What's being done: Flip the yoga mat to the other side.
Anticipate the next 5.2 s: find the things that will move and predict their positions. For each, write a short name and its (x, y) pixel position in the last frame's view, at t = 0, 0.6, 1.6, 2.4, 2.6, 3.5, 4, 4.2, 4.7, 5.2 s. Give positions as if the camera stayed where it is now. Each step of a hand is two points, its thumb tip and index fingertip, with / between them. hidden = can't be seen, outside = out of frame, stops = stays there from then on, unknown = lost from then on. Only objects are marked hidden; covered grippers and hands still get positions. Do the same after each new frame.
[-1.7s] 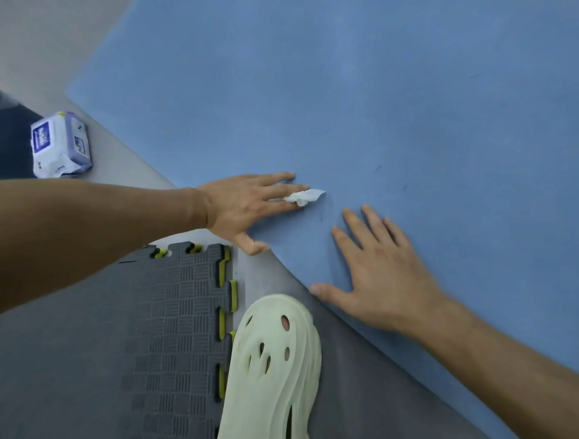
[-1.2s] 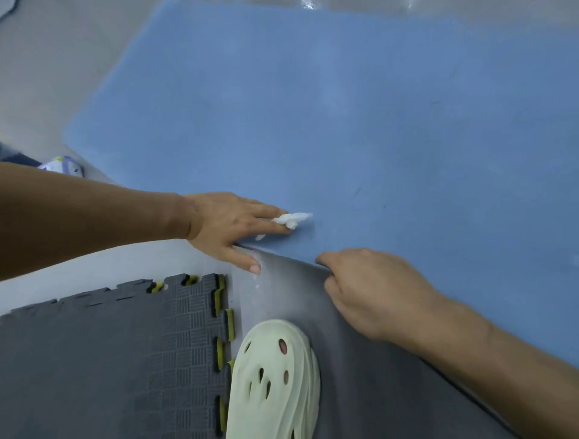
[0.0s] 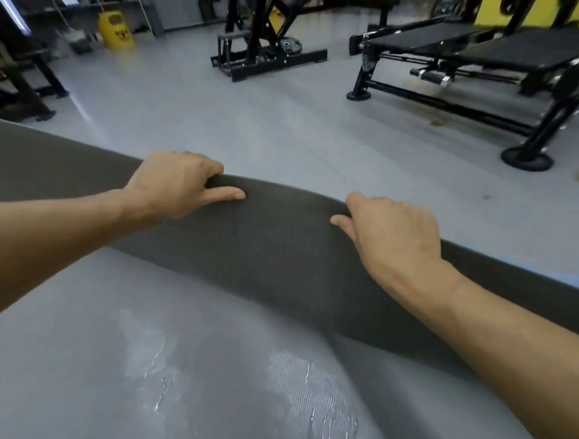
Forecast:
blue and gray yoga mat: (294, 253) (300, 164) (312, 221) (303, 311) (301, 330) (299, 327) (314, 332) (320, 333) (328, 348) (321, 338)
white wet wipe: hidden hidden hidden (298, 219) (304, 262) (336, 273) (379, 235) (424, 229) (480, 290) (474, 332)
left hand: (242, 194)/(199, 185) (204, 26)/(152, 61) (273, 82)/(228, 102) (295, 238)/(299, 218) (303, 291)/(307, 265) (349, 301)/(345, 268) (416, 280)/(388, 234) (434, 282)/(422, 234) (469, 333)/(464, 291) (473, 367)/(449, 335)
right hand: (332, 210)/(356, 212) (356, 25)/(390, 61) (375, 74)/(394, 85) (305, 256)/(310, 231) (312, 285)/(312, 262) (363, 300)/(368, 258) (462, 325)/(464, 284) (481, 334)/(466, 325) (467, 358)/(457, 354) (509, 406)/(515, 411)

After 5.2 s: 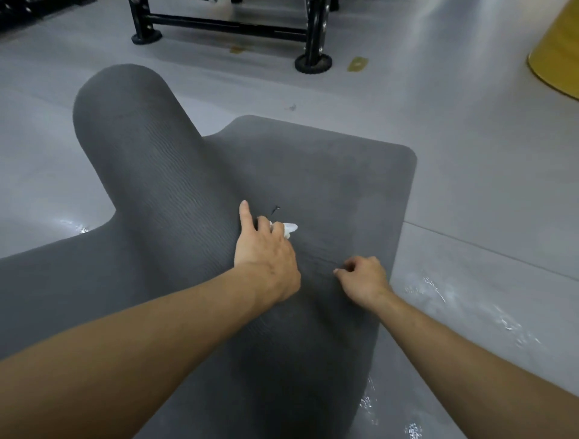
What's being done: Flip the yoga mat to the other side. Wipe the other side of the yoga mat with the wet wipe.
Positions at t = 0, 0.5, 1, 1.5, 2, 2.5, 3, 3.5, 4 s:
blue and gray yoga mat: (158, 317) (153, 317) (161, 311) (201, 300) (235, 282) (264, 272) (260, 274) (260, 291) (260, 291)
white wet wipe: (285, 229) (293, 225) (301, 216) (353, 242) (367, 253) (386, 259) (382, 259) (323, 292) (255, 306)
left hand: (291, 258)/(273, 242) (293, 260)/(279, 236) (298, 258)/(293, 219) (342, 282)/(345, 242) (359, 291)/(362, 256) (374, 297)/(380, 262) (372, 292)/(383, 260) (308, 308)/(322, 308) (232, 309)/(234, 310)
right hand: (336, 269)/(343, 269) (356, 248)/(386, 244) (384, 244)/(383, 226) (472, 301)/(482, 286) (505, 327)/(519, 311) (518, 338)/(535, 324) (494, 333)/(538, 335) (331, 303)/(331, 269) (272, 314)/(278, 305)

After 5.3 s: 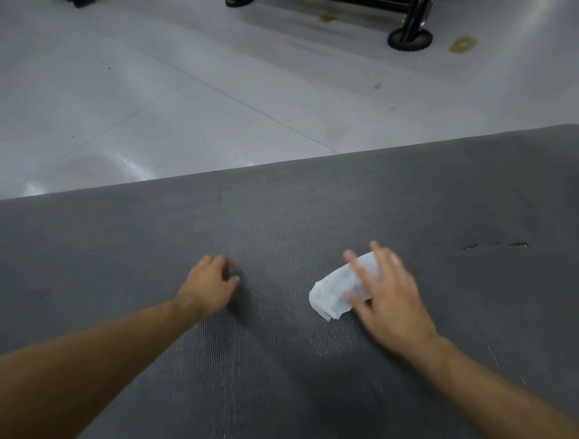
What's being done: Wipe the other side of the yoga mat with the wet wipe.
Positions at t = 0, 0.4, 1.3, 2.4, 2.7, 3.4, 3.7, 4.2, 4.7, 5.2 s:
white wet wipe: (342, 286) (323, 301) (275, 277) (281, 225) (262, 354) (307, 413) (366, 272) (282, 408) (286, 238) (221, 331)
left hand: (235, 277)/(232, 270) (223, 308)/(199, 271) (215, 311)/(197, 278) (212, 310)/(194, 277) (214, 310)/(197, 277) (213, 310)/(196, 277) (213, 310)/(196, 277) (211, 311)/(194, 278) (201, 312)/(189, 277) (178, 287)/(161, 261)
right hand: (353, 293)/(352, 256) (303, 382)/(294, 333) (286, 314)/(277, 275) (284, 266)/(278, 235) (295, 395)/(268, 359) outside/(320, 433) (388, 306)/(379, 272) outside/(295, 438) (293, 280)/(289, 247) (267, 357)/(246, 329)

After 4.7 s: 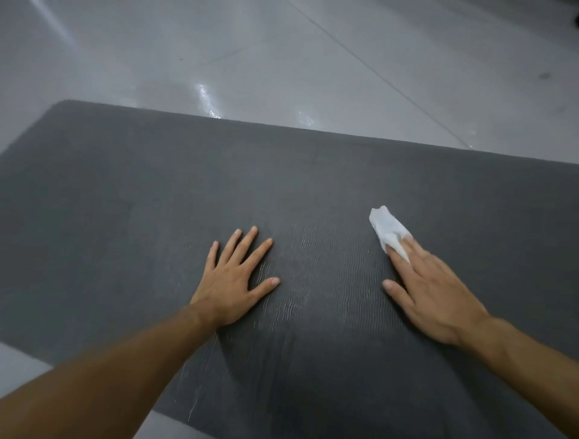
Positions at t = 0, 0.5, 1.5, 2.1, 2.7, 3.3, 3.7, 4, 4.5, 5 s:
white wet wipe: (389, 231) (286, 303) (313, 168) (330, 167) (268, 229) (267, 175) (323, 183) (312, 198) (223, 271) (240, 406)
left hand: (275, 277)/(268, 236) (255, 242)/(242, 209) (222, 225)/(224, 201) (223, 225)/(226, 201) (223, 226)/(226, 202) (223, 225)/(225, 201) (224, 226)/(226, 202) (218, 237)/(222, 213) (196, 272)/(198, 243) (207, 281)/(207, 254)
right hand: (385, 281)/(385, 241) (330, 351)/(312, 311) (307, 192)/(315, 175) (331, 199)/(336, 180) (287, 270)/(269, 242) (270, 216)/(258, 188) (326, 215)/(324, 188) (304, 237)/(305, 207) (250, 308)/(238, 275) outside/(265, 421)

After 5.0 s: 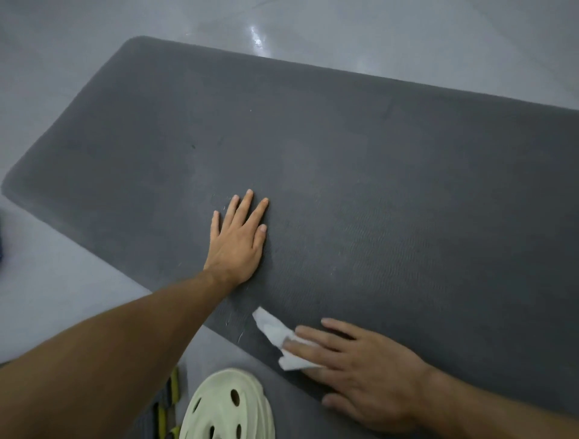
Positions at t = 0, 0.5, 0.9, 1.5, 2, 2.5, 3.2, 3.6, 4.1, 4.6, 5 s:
white wet wipe: (283, 339) (456, 198) (345, 351) (504, 250) (440, 328) (465, 286) (533, 218) (404, 299) (561, 205) (492, 214) (552, 205)
left hand: (261, 222)/(263, 197) (316, 231)/(313, 201) (364, 228)/(369, 199) stops
right hand: (326, 391)/(304, 357) (466, 241)/(467, 206) (385, 431)/(362, 383) (501, 319)/(496, 266) (481, 385)/(465, 329) (453, 359)/(450, 299) (522, 270)/(534, 231) (428, 368)/(416, 313) (529, 256)/(546, 218) (499, 261)/(507, 220) (517, 262)/(531, 221)

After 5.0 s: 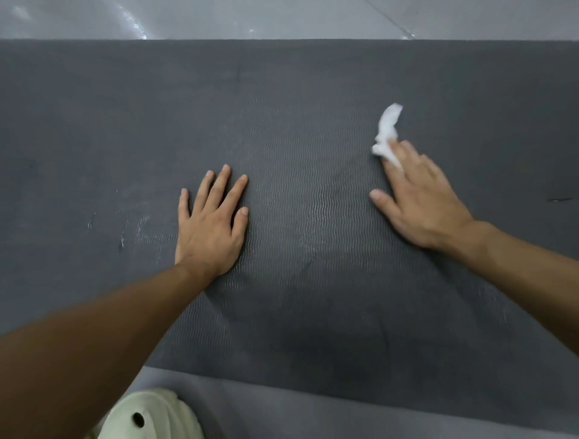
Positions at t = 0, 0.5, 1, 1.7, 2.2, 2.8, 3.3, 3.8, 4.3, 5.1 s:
white wet wipe: (386, 134) (290, 257) (386, 204) (550, 211) (431, 296) (462, 318) outside (458, 347) outside outside
left hand: (240, 206)/(238, 175) (241, 205)/(238, 175) (271, 202)/(274, 173) (358, 205)/(361, 172) (415, 209)/(418, 177) (445, 212)/(446, 175) (448, 211)/(446, 173) (487, 214)/(483, 174) (491, 218)/(490, 177) (478, 201)/(473, 157)
right hand: (373, 194)/(379, 153) (318, 302)/(308, 253) (382, 274)/(387, 230) (527, 267)/(548, 228) (443, 367)/(451, 315) (443, 406)/(454, 348) outside outside/(464, 375) outside outside

